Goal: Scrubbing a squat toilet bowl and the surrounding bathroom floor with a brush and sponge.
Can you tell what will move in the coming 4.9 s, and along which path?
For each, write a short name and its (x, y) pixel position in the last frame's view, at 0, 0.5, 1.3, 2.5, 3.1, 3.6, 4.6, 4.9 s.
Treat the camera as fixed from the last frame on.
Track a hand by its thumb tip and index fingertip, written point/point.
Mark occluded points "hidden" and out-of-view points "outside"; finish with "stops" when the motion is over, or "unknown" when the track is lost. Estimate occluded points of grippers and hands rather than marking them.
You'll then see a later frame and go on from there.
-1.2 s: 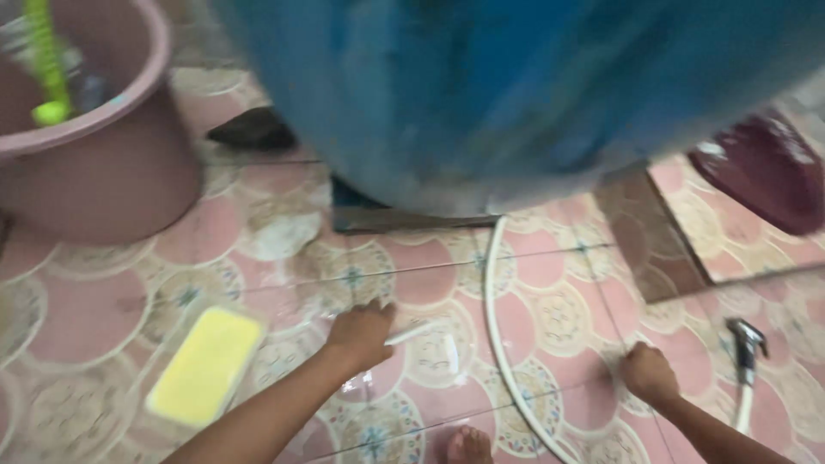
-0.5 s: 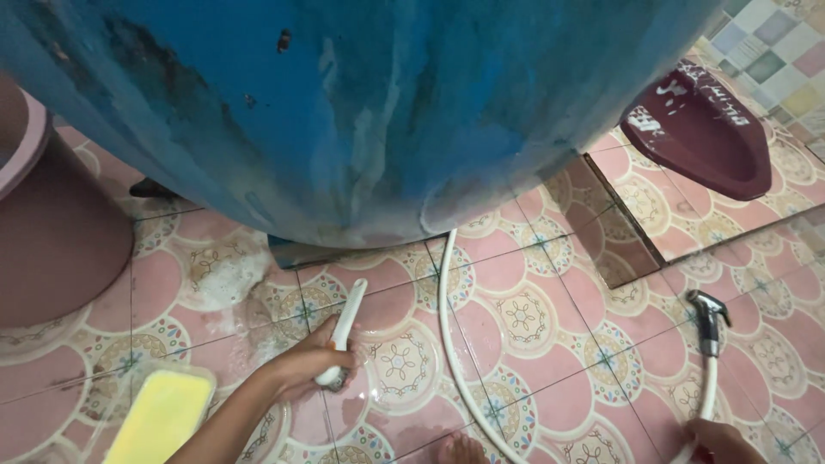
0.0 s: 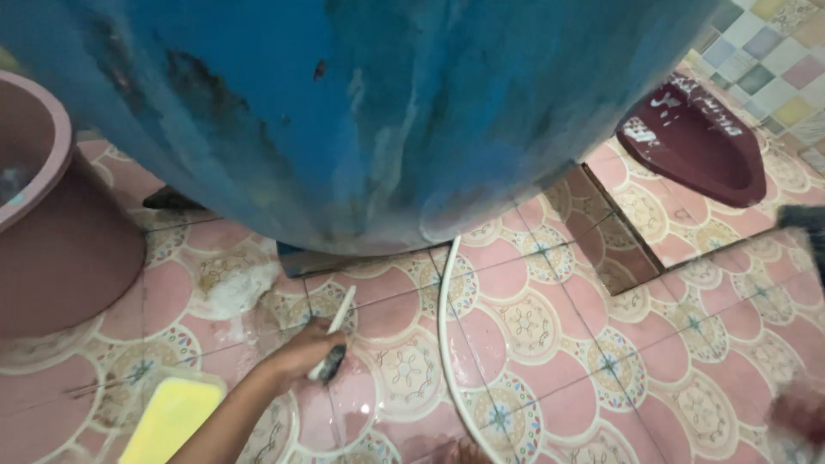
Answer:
white-handled scrub brush: (335, 335) (287, 324) (214, 321) (157, 287) (108, 307) (126, 306) (127, 305) (98, 315)
bidet sprayer with white hose: (809, 235) (456, 288) (128, 367) (79, 310) (108, 299) (109, 372) (182, 294) (158, 268)
left hand: (344, 337)/(345, 339) (283, 311)/(303, 320) (210, 310)/(234, 322) (181, 296)/(167, 288) (134, 310)/(110, 316) (135, 311)/(134, 312) (161, 328)/(139, 325) (129, 357)/(99, 342)
right hand: (672, 313)/(649, 321) (436, 257)/(458, 289) (165, 313)/(176, 349) (88, 270)/(112, 296) (94, 273)/(134, 293) (118, 343)/(149, 363) (184, 265)/(208, 281) (145, 237)/(175, 253)

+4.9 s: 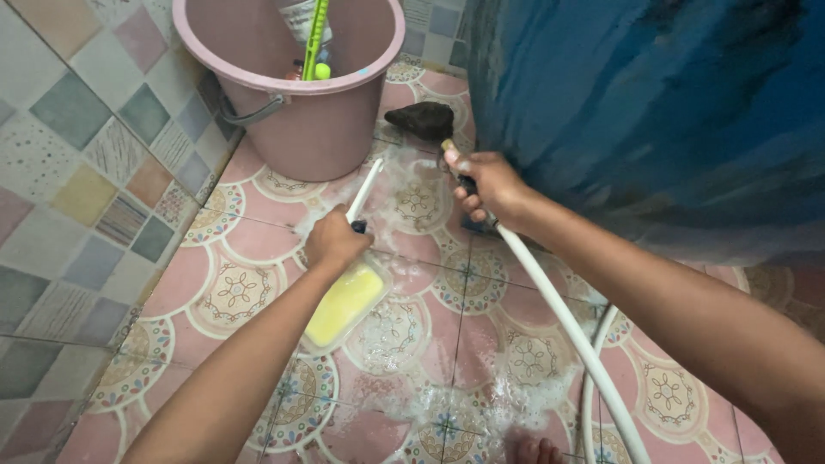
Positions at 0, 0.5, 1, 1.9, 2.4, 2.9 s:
white-handled scrub brush: (362, 197) (353, 225) (483, 284) (698, 365) (731, 377) (734, 357)
bidet sprayer with white hose: (467, 184) (501, 263) (665, 347) outside stops
clear tub of yellow soap: (344, 304) (352, 315) (493, 363) (758, 371) (691, 367) (785, 369)
left hand: (367, 239)/(350, 217) (344, 261)/(342, 241) (460, 308)/(465, 296) (689, 346)/(726, 353) (549, 319)/(551, 308) (618, 331)/(614, 314)
right hand: (447, 156)/(454, 178) (477, 243)/(487, 265) (645, 331)/(644, 359) (685, 377)/(677, 372) (727, 404)/(719, 408) (728, 381)/(724, 387)

